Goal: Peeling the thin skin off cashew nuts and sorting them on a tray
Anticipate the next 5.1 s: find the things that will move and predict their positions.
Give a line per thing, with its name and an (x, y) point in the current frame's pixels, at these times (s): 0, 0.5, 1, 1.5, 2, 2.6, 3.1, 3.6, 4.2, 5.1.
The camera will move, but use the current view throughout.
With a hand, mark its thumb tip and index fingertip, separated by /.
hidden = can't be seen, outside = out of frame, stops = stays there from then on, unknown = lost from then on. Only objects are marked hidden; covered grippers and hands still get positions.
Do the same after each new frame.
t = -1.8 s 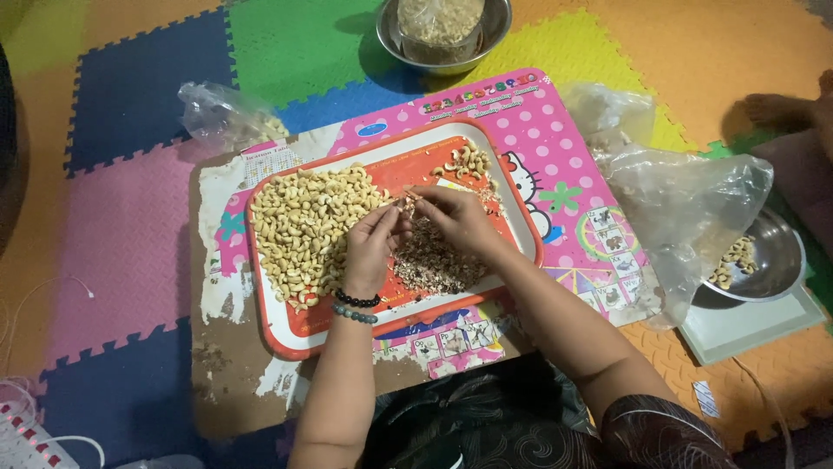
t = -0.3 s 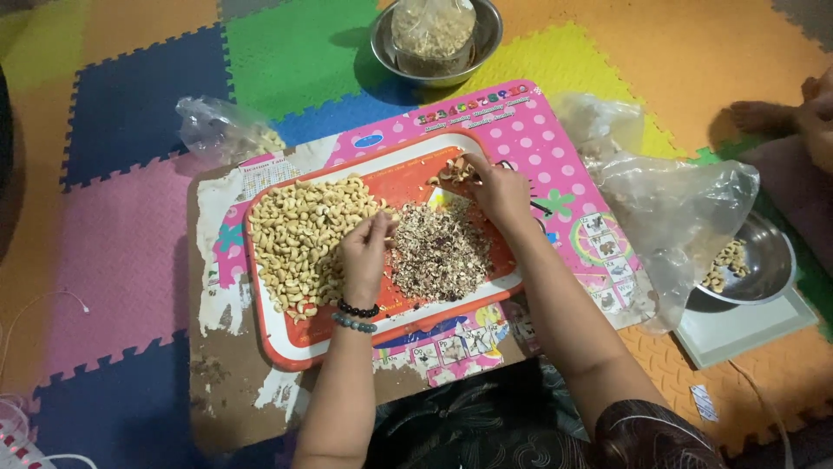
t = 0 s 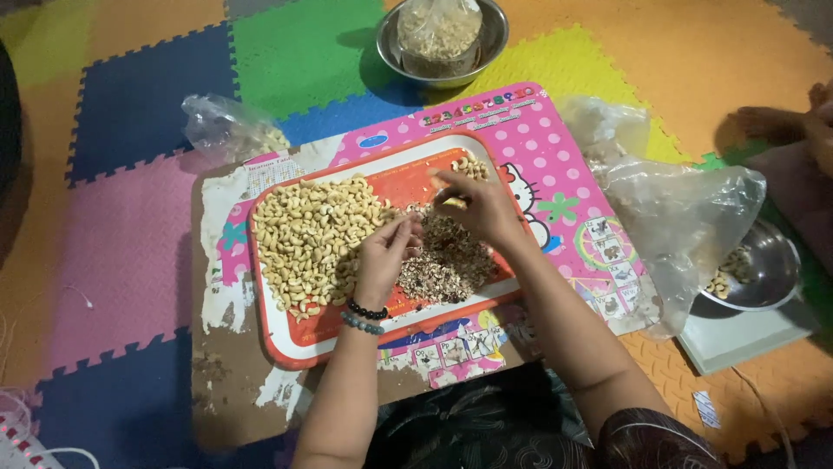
small peeling knife: (452, 201) (438, 207) (442, 208) (453, 193) (435, 207) (437, 206) (438, 205) (535, 192) (449, 200) (422, 211)
cashew nut: (435, 206) (413, 214) (416, 220) (409, 215) (413, 219) (412, 217) (413, 216) (365, 211) hidden hidden
cashew nut: hidden hidden hidden hidden hidden hidden hidden hidden (422, 215) (400, 211)
left hand: (409, 222)/(414, 212) (405, 220)/(408, 215) (414, 224)/(413, 219) (408, 221)/(404, 214) (415, 223)/(410, 216) (413, 220)/(409, 211) (415, 222)/(414, 213) (372, 215)/(363, 199) (418, 225)/(416, 209) (390, 215)/(391, 206)
right hand: (437, 210)/(438, 172) (423, 213)/(425, 174) (416, 221)/(424, 173) (429, 209)/(447, 154) (414, 222)/(424, 175) (411, 222)/(427, 167) (414, 221)/(429, 167) (495, 177)/(494, 141) (421, 218)/(433, 172) (414, 219)/(407, 198)

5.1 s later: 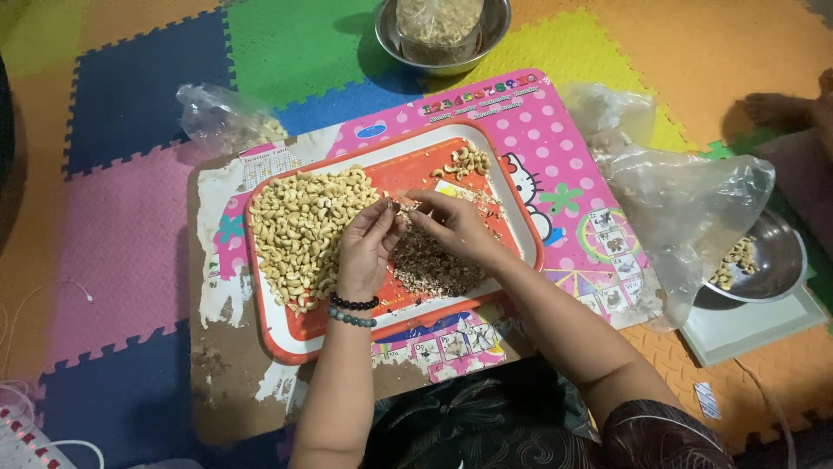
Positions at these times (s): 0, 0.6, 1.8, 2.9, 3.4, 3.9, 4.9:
small peeling knife: (419, 207) (420, 210) (417, 202) (519, 182) (502, 184) (423, 204) (417, 210)
cashew nut: (397, 207) (401, 212) (397, 207) (378, 205) hidden hidden hidden
left hand: (387, 211)/(388, 202) (399, 219)/(399, 208) (386, 209)/(397, 210) (385, 212)/(379, 201) (405, 220)/(391, 197) (397, 217)/(402, 206) (395, 219)/(393, 205)
right hand: (412, 215)/(404, 194) (412, 212)/(404, 198) (414, 209)/(407, 197) (479, 165)/(480, 136) (466, 182)/(461, 155) (403, 217)/(409, 173) (407, 220)/(402, 199)

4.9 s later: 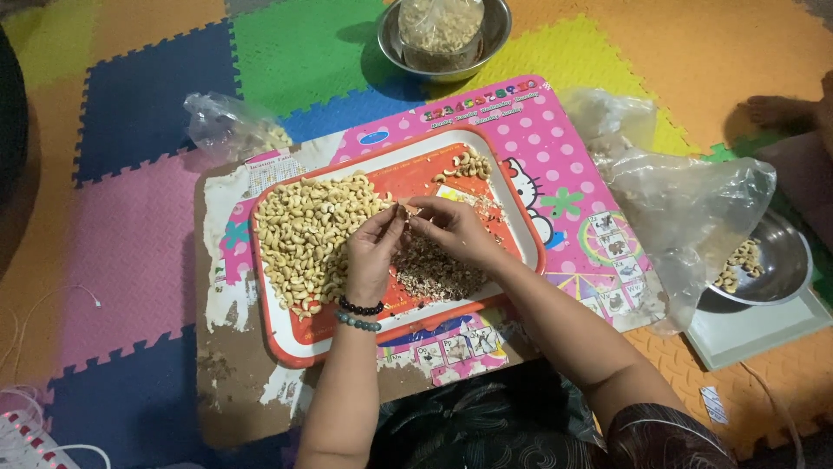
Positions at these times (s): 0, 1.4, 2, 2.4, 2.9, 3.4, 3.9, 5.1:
left hand: (399, 221)/(397, 208) (404, 218)/(401, 220) (410, 228)/(404, 219) (412, 224)/(411, 221) (408, 221)/(408, 218) (393, 218)/(396, 206) (401, 220)/(402, 207) (410, 222)/(407, 215)
right hand: (411, 223)/(406, 202) (414, 223)/(404, 214) (409, 222)/(420, 175) (411, 220)/(410, 185) (412, 220)/(410, 181) (415, 221)/(405, 201) stops

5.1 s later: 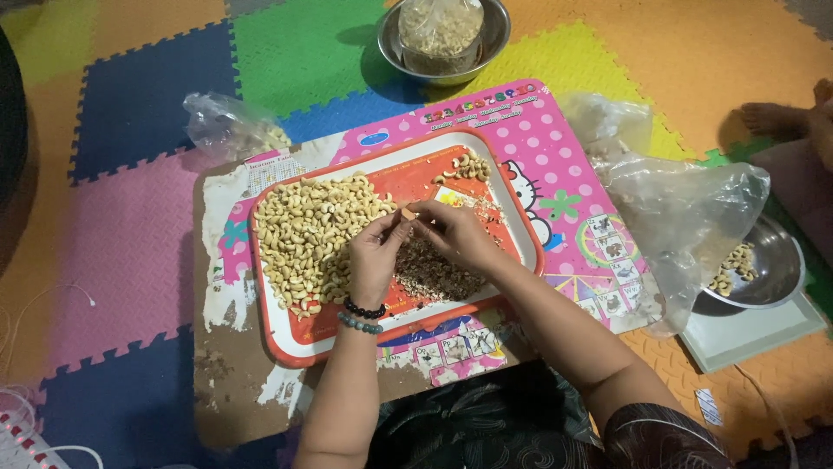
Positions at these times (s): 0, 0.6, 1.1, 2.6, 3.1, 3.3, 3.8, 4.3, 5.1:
small peeling knife: (422, 219) (426, 210) (429, 203) (414, 208) stops
left hand: (410, 222)/(407, 215) (402, 217)/(404, 210) (399, 214)/(404, 208) (389, 208)/(390, 210) (392, 211)/(392, 211) stops
right hand: (413, 222)/(404, 207) (418, 214)/(407, 203) (417, 211)/(423, 167) (405, 217)/(402, 193) stops

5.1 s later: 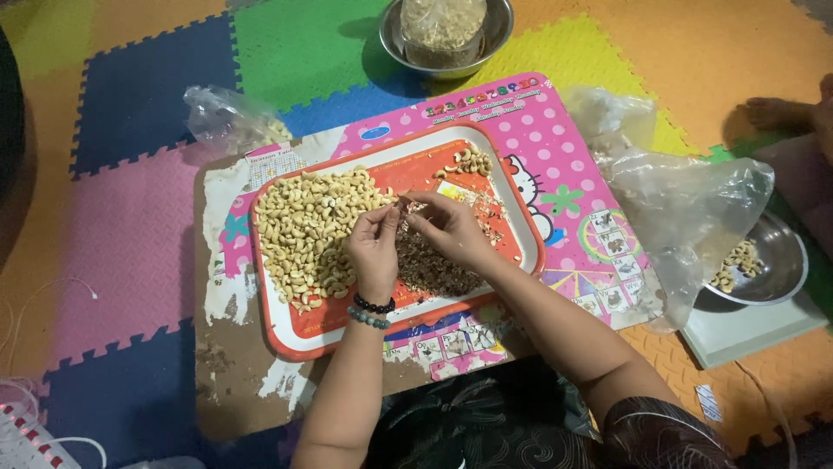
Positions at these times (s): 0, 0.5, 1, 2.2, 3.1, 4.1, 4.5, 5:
small peeling knife: (416, 205) (417, 203) (416, 203) (411, 207) (414, 211) (415, 213) (415, 199) (499, 169)
left hand: (394, 212)/(394, 208) (398, 213)/(396, 207) (396, 213)/(393, 209) (388, 208)/(391, 200) (387, 212)/(390, 202) (387, 210)/(390, 204) (383, 206)/(387, 199) (346, 196)/(339, 189)
right hand: (408, 220)/(405, 196) (410, 219)/(406, 193) (410, 219)/(406, 197) (410, 223)/(402, 202) (407, 224)/(399, 203) (409, 220)/(401, 206) (417, 209)/(411, 194) (477, 156)/(483, 132)

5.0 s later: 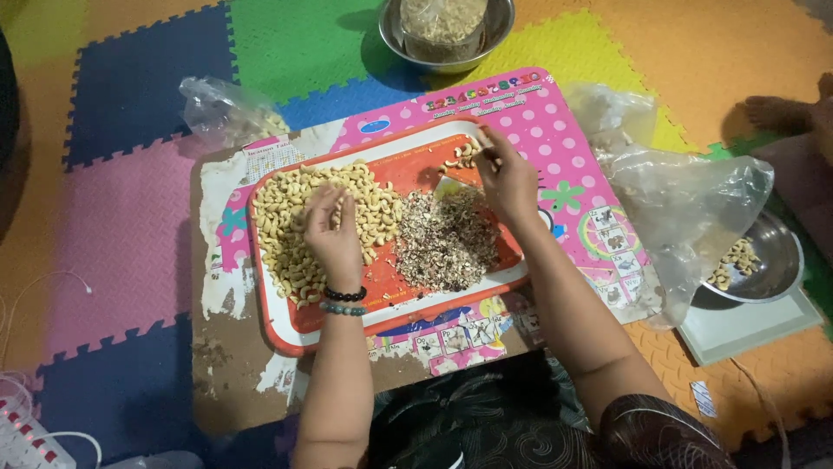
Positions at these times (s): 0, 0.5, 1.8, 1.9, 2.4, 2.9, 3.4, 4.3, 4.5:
small peeling knife: (501, 167) (487, 188) (419, 201) (419, 201) (419, 206) (417, 201) (415, 196) (415, 199) (419, 206)
cashew nut: hidden (444, 169) (400, 202) stops
left hand: (347, 193)/(340, 186) (401, 218)/(404, 207) (395, 207)/(397, 196) (398, 206)/(394, 191) (400, 209)/(399, 200) (401, 208)/(399, 202) (397, 204)/(396, 195) (404, 206)/(398, 196) (407, 209)/(398, 199)
right hand: (480, 153)/(486, 129) (450, 183)/(438, 156) (415, 208)/(409, 189) (414, 209)/(409, 189) (413, 211)/(406, 196) (419, 204)/(404, 196) (412, 208)/(406, 188) (409, 210)/(403, 188) (415, 210)/(404, 196)

